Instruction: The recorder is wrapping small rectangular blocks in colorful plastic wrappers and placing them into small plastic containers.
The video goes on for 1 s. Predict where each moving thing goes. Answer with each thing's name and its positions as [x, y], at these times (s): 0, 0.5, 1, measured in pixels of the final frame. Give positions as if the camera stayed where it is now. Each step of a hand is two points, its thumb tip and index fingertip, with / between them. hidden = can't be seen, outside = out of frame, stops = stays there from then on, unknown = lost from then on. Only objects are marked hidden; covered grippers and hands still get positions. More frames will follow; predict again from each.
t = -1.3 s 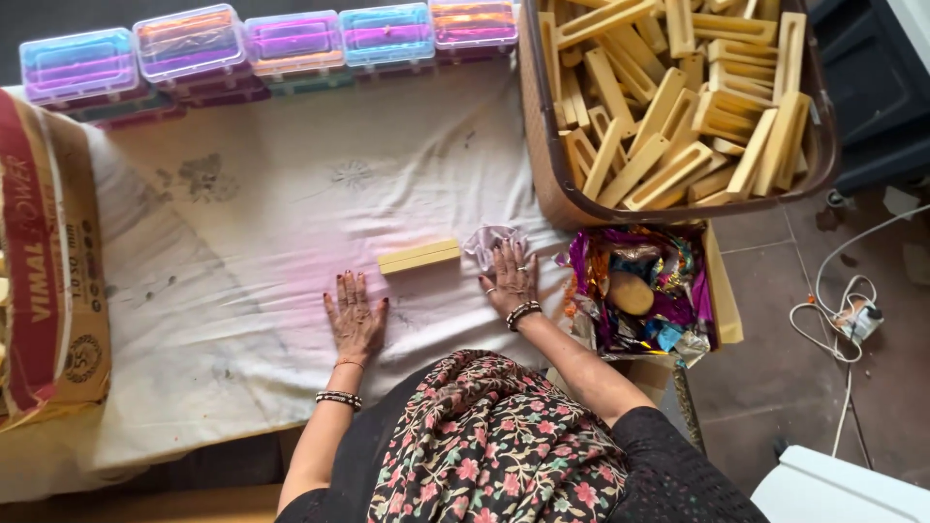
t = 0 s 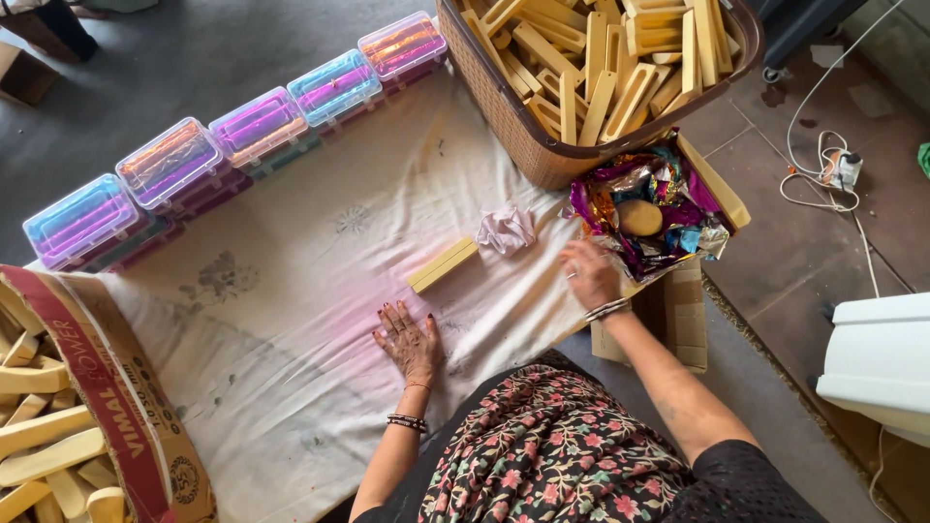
right hand: [567, 261]/[564, 255] [650, 201]/[650, 191] [643, 196]/[650, 185]

